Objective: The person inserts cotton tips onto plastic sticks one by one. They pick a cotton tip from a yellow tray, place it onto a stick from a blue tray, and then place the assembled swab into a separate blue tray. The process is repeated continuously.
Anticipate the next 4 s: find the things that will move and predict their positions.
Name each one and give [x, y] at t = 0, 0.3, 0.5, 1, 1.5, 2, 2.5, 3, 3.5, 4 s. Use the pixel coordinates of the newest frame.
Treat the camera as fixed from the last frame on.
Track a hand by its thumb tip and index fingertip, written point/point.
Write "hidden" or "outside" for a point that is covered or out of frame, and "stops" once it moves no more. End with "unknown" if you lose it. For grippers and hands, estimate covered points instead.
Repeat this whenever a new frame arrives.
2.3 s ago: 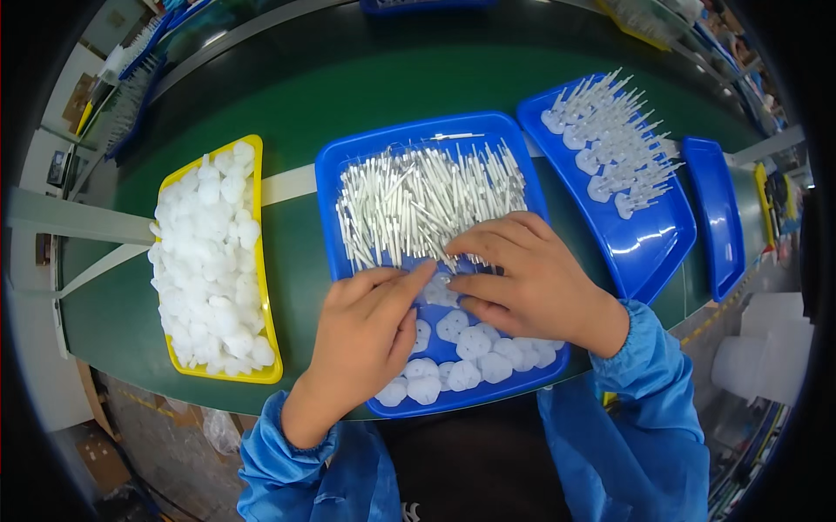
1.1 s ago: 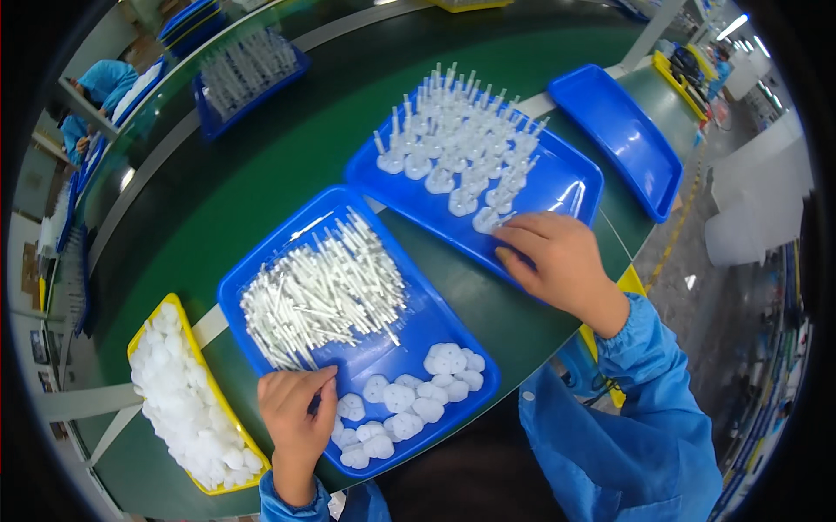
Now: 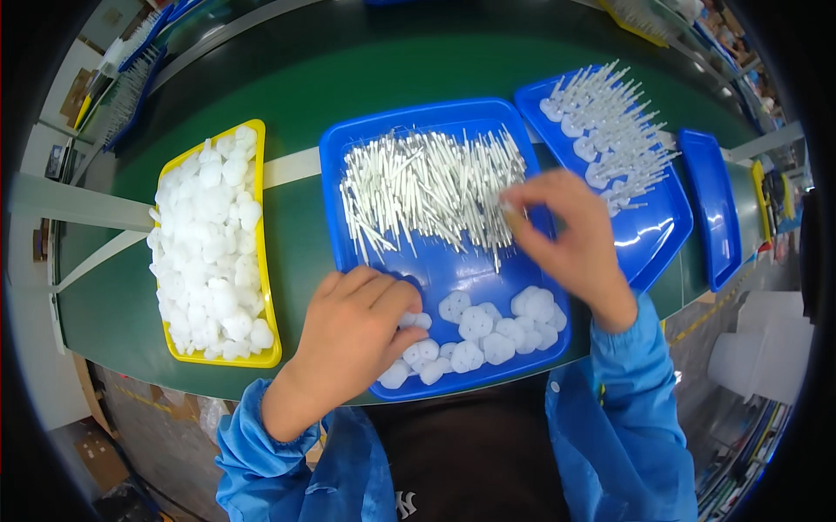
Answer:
white plastic disc: [414, 322] [416, 186] [412, 189] [420, 191] [431, 207] [438, 210] [431, 216] stops
thin white pin with metal tip: [507, 206] [459, 210] [463, 206] [452, 203] [450, 203] [456, 210] hidden hidden hidden hidden
left hand: [412, 331]/[409, 308] [426, 211]/[413, 174] [417, 212]/[411, 171] [419, 210]/[424, 172] [426, 229]/[427, 187] [441, 238]/[434, 188] [441, 246]/[434, 185] [440, 243]/[432, 179] [442, 243]/[436, 185] [439, 242]/[440, 184]
right hand: [515, 215]/[506, 200] [461, 223]/[453, 200] [457, 219]/[451, 200] [453, 215]/[450, 204] [464, 212]/[468, 203] [474, 226]/[467, 207] [469, 242]/[451, 205] [472, 253]/[451, 213] [481, 255]/[455, 225] [491, 236]/[470, 193]

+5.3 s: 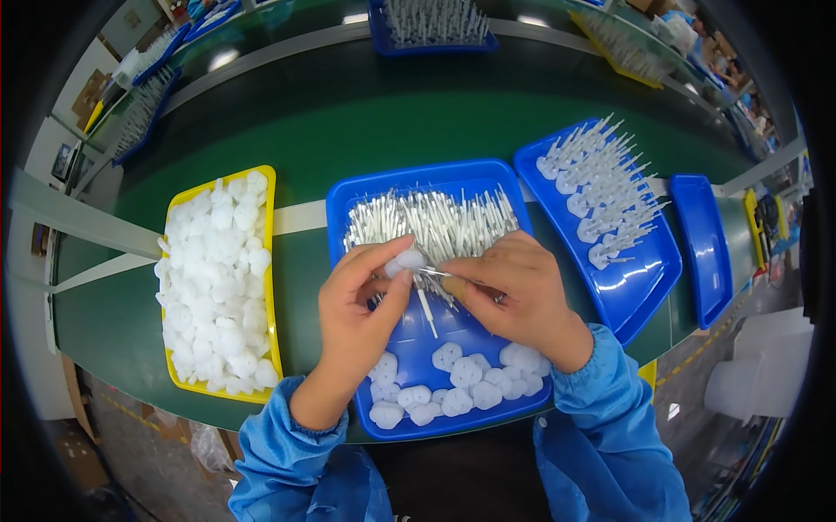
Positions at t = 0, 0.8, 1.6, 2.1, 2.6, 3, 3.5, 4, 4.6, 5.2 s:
white plastic disc: [405, 262] [401, 258] [414, 266] [409, 269] [414, 268] [420, 274] [416, 277] [423, 276] [414, 274] [389, 257]
thin white pin with metal tip: [426, 308] [431, 295] [435, 311] [424, 318] [435, 303] [450, 311] [453, 310] [453, 311] hidden hidden
thin white pin with metal tip: [441, 273] [438, 275] [435, 279] [443, 280] [449, 278] [468, 283] [436, 273] [439, 276] hidden hidden
left hand: [405, 277]/[404, 238] [402, 274]/[403, 236] [413, 280]/[413, 247] [403, 278]/[407, 248] [409, 284]/[416, 251] [413, 289]/[423, 254] [413, 297]/[418, 259] [429, 296]/[421, 252] [423, 300]/[414, 240] [392, 271]/[389, 232]
right hand: [452, 286]/[447, 270] [446, 289]/[445, 276] [451, 290]/[446, 270] [448, 291]/[448, 279] [447, 286]/[447, 271] [444, 284]/[448, 272] [451, 286]/[447, 269] [465, 294]/[456, 274] [465, 293]/[437, 266] [487, 294]/[474, 278]

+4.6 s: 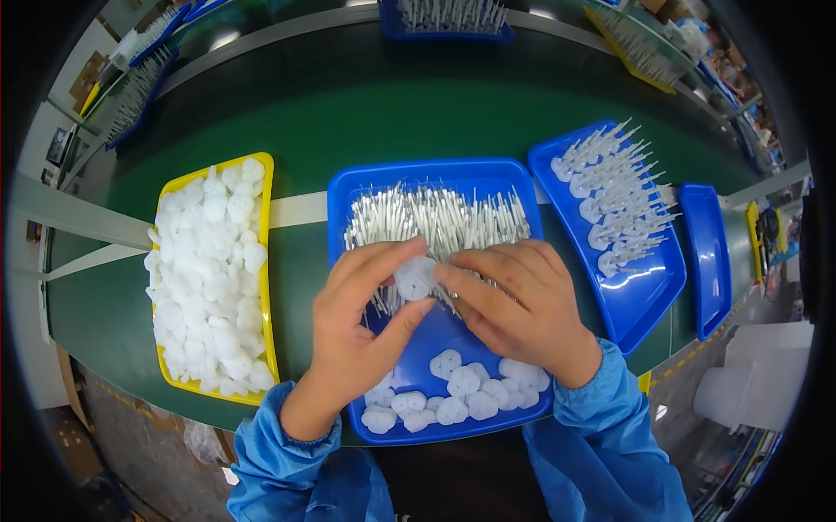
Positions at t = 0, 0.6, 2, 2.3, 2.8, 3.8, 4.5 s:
white plastic disc: [417, 278] [390, 260] [411, 273] [405, 268] [414, 266] [422, 278] [413, 283]
thin white pin with metal tip: hidden hidden [398, 321] [402, 318] [432, 310] [443, 321] hidden
thin white pin with metal tip: hidden hidden [425, 323] [424, 318] [439, 305] [443, 311] hidden
thin white pin with metal tip: hidden [480, 292] [458, 288] [459, 289] [458, 278] [436, 276] hidden
left hand: [425, 305]/[419, 243] [394, 274]/[392, 232] [399, 294]/[397, 250] [395, 290]/[396, 242] [404, 291]/[416, 247] [404, 306]/[415, 260] [430, 309]/[420, 254]
right hand: [469, 298]/[443, 272] [491, 300]/[479, 284] [451, 292]/[447, 277] [455, 295]/[449, 279] [451, 285]/[454, 271] [438, 290]/[443, 279] [467, 301]/[440, 283]

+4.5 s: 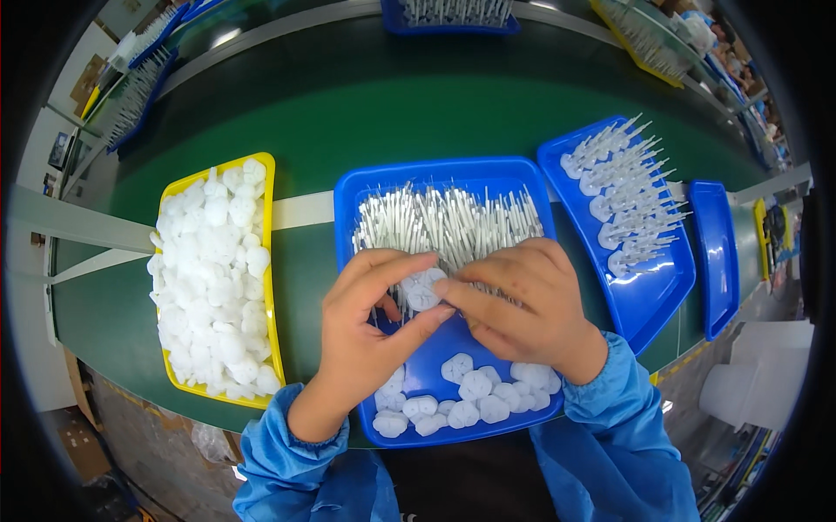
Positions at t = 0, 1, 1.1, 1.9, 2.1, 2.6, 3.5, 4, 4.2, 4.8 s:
white plastic disc: [423, 288] [445, 305] [453, 313] [451, 343] [450, 334] [673, 247] [672, 238] stops
white plastic disc: [457, 368] [457, 368] [457, 368] [457, 368] [457, 368] [457, 368] [457, 368] [457, 368] [453, 374] [418, 308]
left hand: [440, 312]/[430, 256] [450, 322]/[450, 256] [444, 322]/[456, 268] [424, 339]/[445, 315] [414, 334]/[426, 316] [410, 347]/[424, 340] [411, 341]/[424, 336] [438, 375]/[449, 344] [448, 385]/[452, 359] [401, 313]/[415, 295]
right hand: [478, 304]/[450, 286] [487, 296]/[475, 272] [479, 309]/[472, 285] [466, 342]/[466, 330] [472, 341]/[472, 333] [670, 259]/[672, 258] [627, 291]/[626, 280] [573, 327]/[580, 317] [495, 303]/[509, 287] [521, 282]/[521, 264]

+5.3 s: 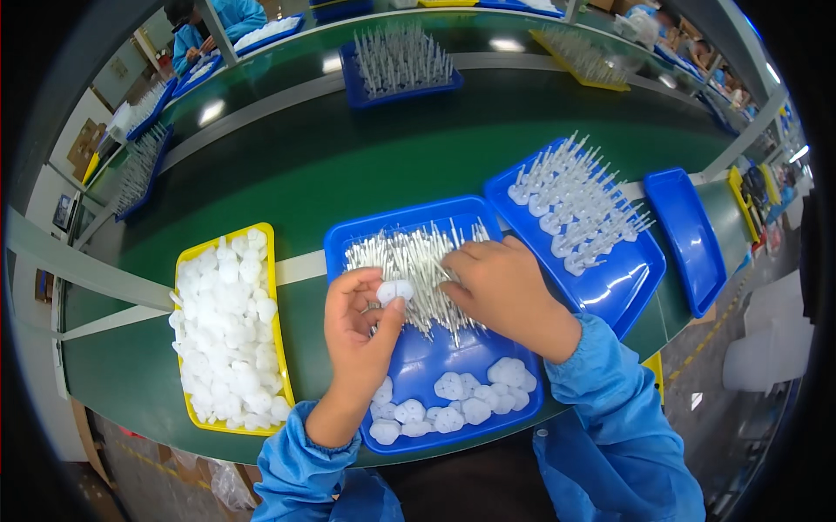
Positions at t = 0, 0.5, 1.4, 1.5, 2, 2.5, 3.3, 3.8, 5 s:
white plastic disc: [395, 292] [403, 299] [404, 293] [404, 293] [412, 302] [412, 302] [419, 309] [427, 310] [427, 331]
thin white pin with metal tip: hidden [475, 301] [447, 307] [449, 304] [431, 298] [426, 297] hidden hidden [415, 357]
left hand: [402, 303]/[384, 275] [406, 313]/[401, 280] [410, 313]/[408, 276] [408, 312]/[406, 276] [407, 319]/[414, 282] [415, 324]/[411, 285] [431, 325]/[424, 282] [433, 330]/[429, 281] [419, 320]/[431, 304]
right hand: [453, 287]/[451, 266] [454, 312]/[450, 295] [441, 314]/[434, 297] [438, 312]/[436, 298] [441, 306]/[441, 296] [437, 309]/[437, 299] [456, 324]/[430, 306] [468, 326]/[438, 312] [450, 251]/[455, 246]

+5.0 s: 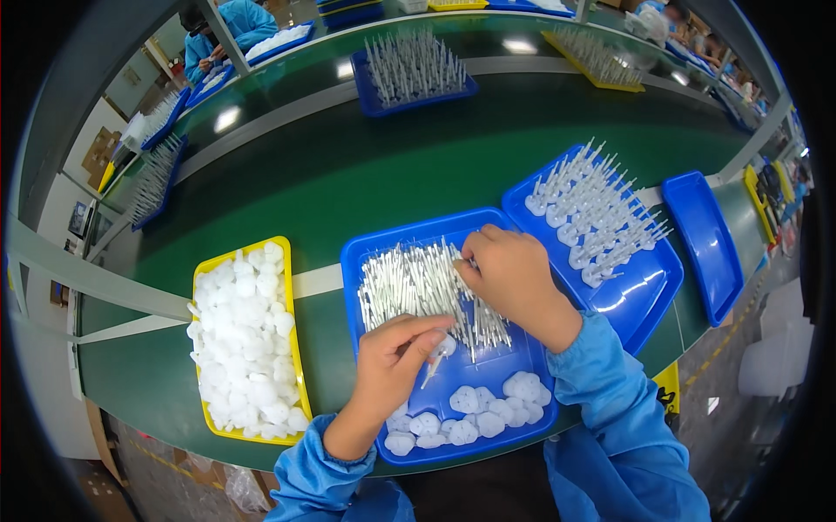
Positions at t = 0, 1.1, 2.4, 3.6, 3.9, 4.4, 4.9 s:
white plastic disc: [443, 345] [421, 311] [438, 319] [434, 321] [423, 324] [432, 325] [438, 329]
thin white pin with metal tip: [431, 369] [456, 343] [458, 348] hidden hidden hidden hidden
thin white pin with metal tip: [462, 265] [467, 319] [460, 322] [450, 318] hidden hidden hidden
left hand: [436, 333]/[447, 317] [425, 326]/[422, 291] [431, 332]/[439, 302] [439, 342]/[435, 305] [438, 340]/[425, 299] [443, 345]/[424, 295] [447, 351]/[437, 304]
right hand: [467, 262]/[472, 257] [455, 326]/[451, 308] [451, 328]/[454, 326] [454, 335]/[455, 322] [464, 337]/[450, 308] [470, 343]/[443, 327] [475, 359]/[449, 339]

